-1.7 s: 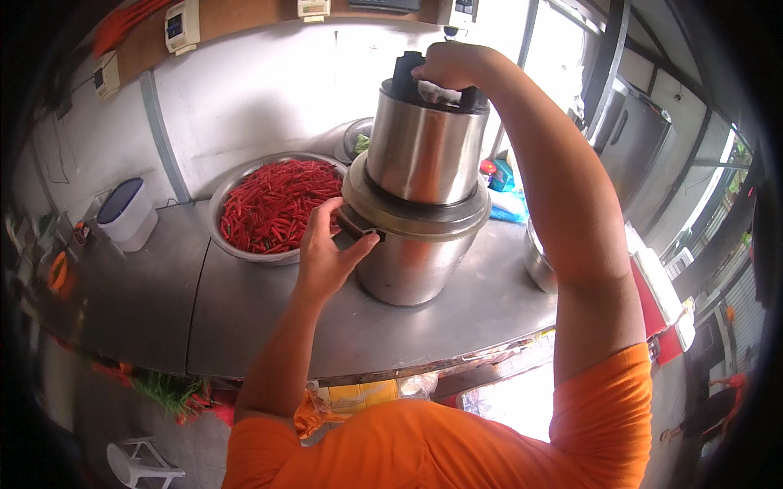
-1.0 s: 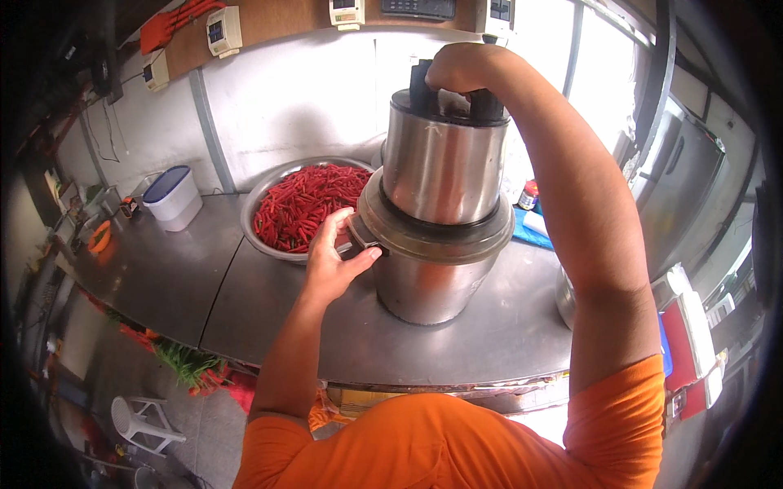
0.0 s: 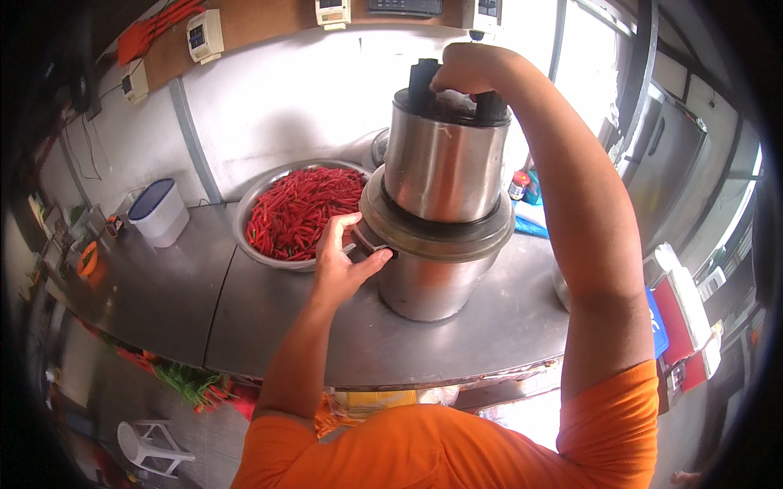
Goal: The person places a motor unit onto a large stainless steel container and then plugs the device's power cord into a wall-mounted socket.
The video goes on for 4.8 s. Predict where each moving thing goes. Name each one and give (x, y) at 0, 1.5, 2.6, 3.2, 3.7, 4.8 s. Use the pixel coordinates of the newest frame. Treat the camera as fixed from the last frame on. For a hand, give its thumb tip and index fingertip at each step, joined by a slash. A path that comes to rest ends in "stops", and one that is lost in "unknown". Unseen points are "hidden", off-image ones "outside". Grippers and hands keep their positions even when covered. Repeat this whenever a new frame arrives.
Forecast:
steel motor unit with black handle: (447, 155) (470, 100) (444, 144) (446, 144) (444, 142) (447, 151)
left hand: (384, 251)/(359, 216) (384, 249)/(351, 211) (359, 230)/(347, 198) (361, 232)/(349, 198) (361, 233)/(350, 199) (352, 230)/(349, 195)
right hand: (431, 89)/(452, 81) (474, 27)/(470, 9) (444, 69)/(430, 51) (439, 70)/(433, 53) (435, 69)/(435, 57) (442, 80)/(439, 69)

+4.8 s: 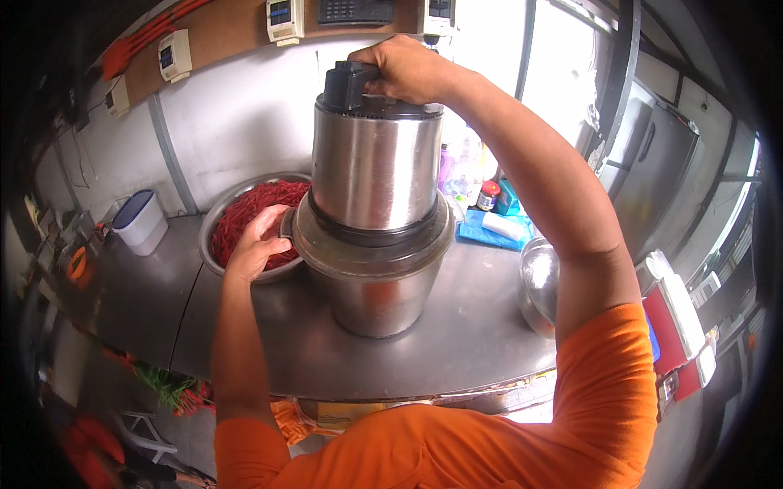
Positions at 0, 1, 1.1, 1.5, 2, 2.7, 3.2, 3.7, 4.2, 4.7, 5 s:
left hand: (289, 244)/(292, 209) (293, 242)/(291, 207) (295, 244)/(293, 209) (294, 243)/(292, 210) (293, 244)/(291, 211) (334, 96)/(327, 73) (344, 98)/(341, 71) (343, 99)/(339, 73) (241, 96)/(270, 81) (302, 64)/(324, 57) (336, 79)/(342, 70)
right hand: (368, 88)/(364, 77) (365, 82)/(362, 69) (365, 79)/(369, 69) (360, 88)/(367, 78) (352, 95)/(358, 85) (358, 97)/(364, 88) (363, 93)/(371, 86) (371, 93)/(372, 84) (375, 93)/(372, 82) (370, 95)/(369, 83) (362, 94)/(365, 87)

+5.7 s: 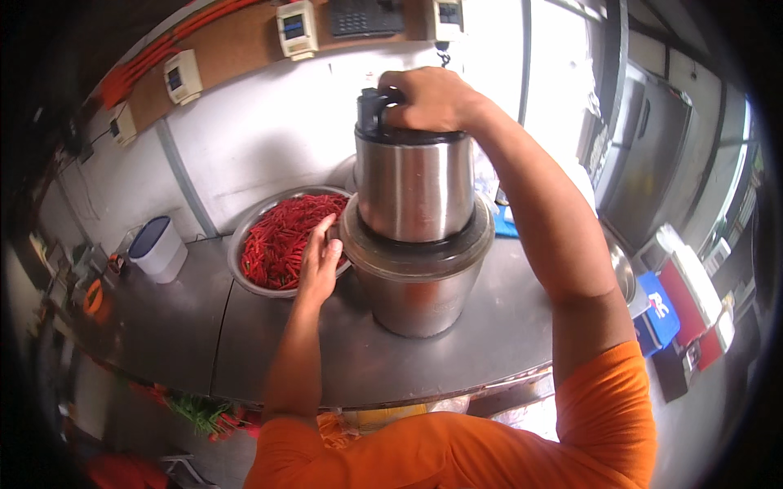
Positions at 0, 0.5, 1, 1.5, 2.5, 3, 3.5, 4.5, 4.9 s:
left hand: (338, 240)/(332, 217) (354, 236)/(345, 221) (345, 232)/(344, 222) (344, 232)/(340, 218) (337, 230)/(336, 219) (331, 228)/(335, 215) (328, 227)/(332, 215) (318, 235)/(323, 223) (319, 235)/(324, 223)
right hand: (389, 115)/(384, 91) (370, 79)/(411, 110) (379, 82)/(400, 108) (372, 85)/(387, 98) (359, 124)/(400, 95) (349, 134)/(398, 98) (348, 132)/(392, 102) (359, 118)/(384, 101) (364, 89)/(378, 97)

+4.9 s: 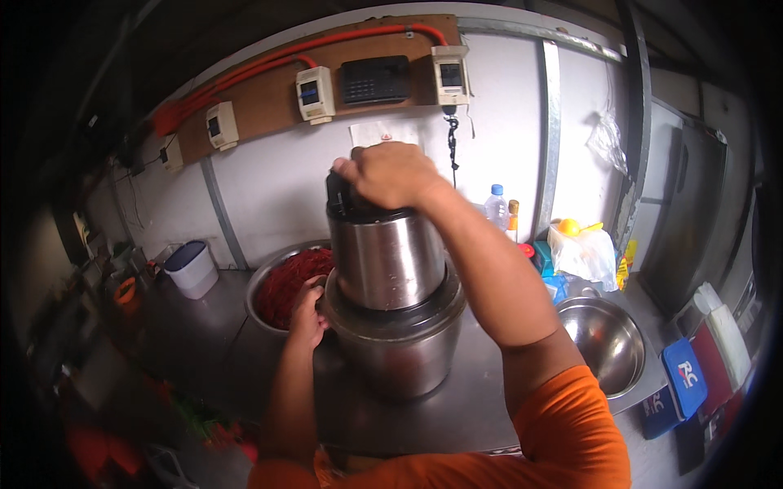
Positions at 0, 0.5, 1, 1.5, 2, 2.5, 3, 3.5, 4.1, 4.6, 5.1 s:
steel motor unit with black handle: (385, 251) (384, 247) (380, 248) (386, 246) (387, 250) (387, 250) (387, 250) (387, 250) (390, 247) (413, 258) (413, 267)
large steel container with lid: (398, 350) (398, 350) (398, 350) (398, 350) (398, 350) (398, 350) (398, 350) (398, 350) (398, 350) (398, 350) (422, 398)
left hand: (317, 287)/(325, 277) (331, 287)/(334, 277) (335, 285)/(339, 274) (338, 285)/(342, 275) (333, 286)/(337, 276) (323, 292)/(328, 280) (318, 296)/(325, 283) (326, 291)/(331, 280) (337, 284)/(342, 277) (270, 282)/(286, 279) (378, 348)/(331, 270)
right hand: (338, 167)/(363, 169) (347, 164)/(374, 181) (349, 163)/(375, 181) (359, 156)/(386, 182) (405, 111)/(431, 113) (456, 84)/(473, 79) (452, 73)/(471, 78) (419, 77)/(436, 78) (358, 158)/(383, 178) (386, 146)/(385, 153) (383, 192)/(375, 189)

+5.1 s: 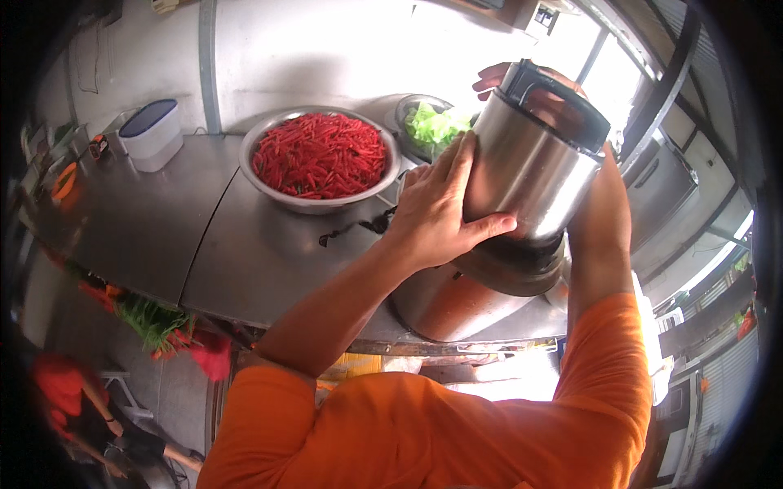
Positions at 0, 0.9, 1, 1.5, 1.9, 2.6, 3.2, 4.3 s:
steel motor unit with black handle: (529, 165) (542, 180) (523, 172) (534, 178) stops
large steel container with lid: (462, 291) (457, 282) (450, 282) (459, 280) (459, 280) (459, 280) (459, 280) (446, 292)
black power cord with plug: (379, 222) (379, 222) (379, 222) (379, 222) (379, 222) (375, 283) (411, 271) (592, 131)
left hand: (511, 231)/(471, 140) (472, 223)/(431, 145) (436, 202)/(394, 145) (419, 174)/(409, 162) (311, 237)/(323, 232) (384, 301)/(382, 280) (389, 285)/(400, 248) (440, 292)/(404, 244)
right hand: (522, 91)/(498, 82) (653, 202)/(643, 188) (626, 231)/(619, 223) (499, 310)/(505, 293) (502, 305)/(511, 290) (499, 320)/(503, 314) (539, 331)/(578, 314) (584, 136)/(576, 119)

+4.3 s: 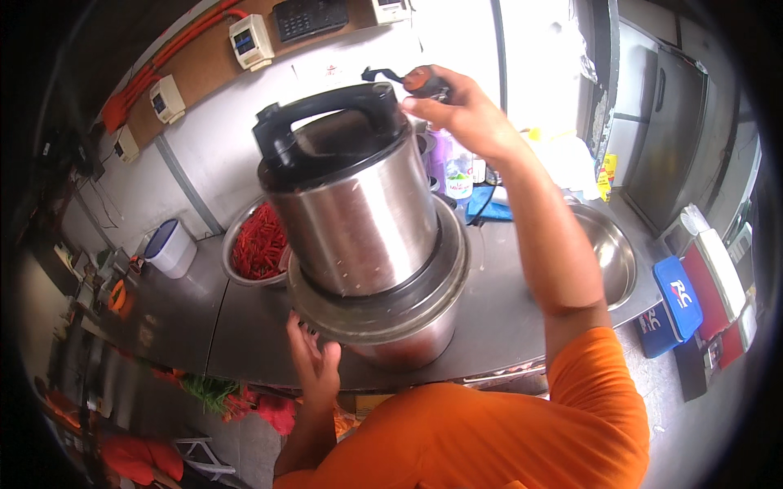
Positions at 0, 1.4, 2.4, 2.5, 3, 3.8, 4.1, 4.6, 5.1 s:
steel motor unit with black handle: (352, 205) (352, 205) (368, 149) stops
large steel container with lid: (394, 328) (396, 309) (411, 258) (412, 254) (406, 266) stops
black power cord with plug: (426, 86) (523, 56) (445, 29) (442, 31) (405, 45) (408, 13) outside outside outside
left hand: (331, 341)/(299, 303) (277, 295)/(258, 267) (434, 253)/(379, 211) (433, 250)/(381, 208) (360, 276)/(339, 253) (309, 351)/(302, 350) stops
right hand: (406, 103)/(408, 86) outside (442, 32)/(441, 31) (440, 36)/(439, 33) (402, 50)/(406, 48) (401, 22)/(411, 18) outside outside outside/(414, 9)

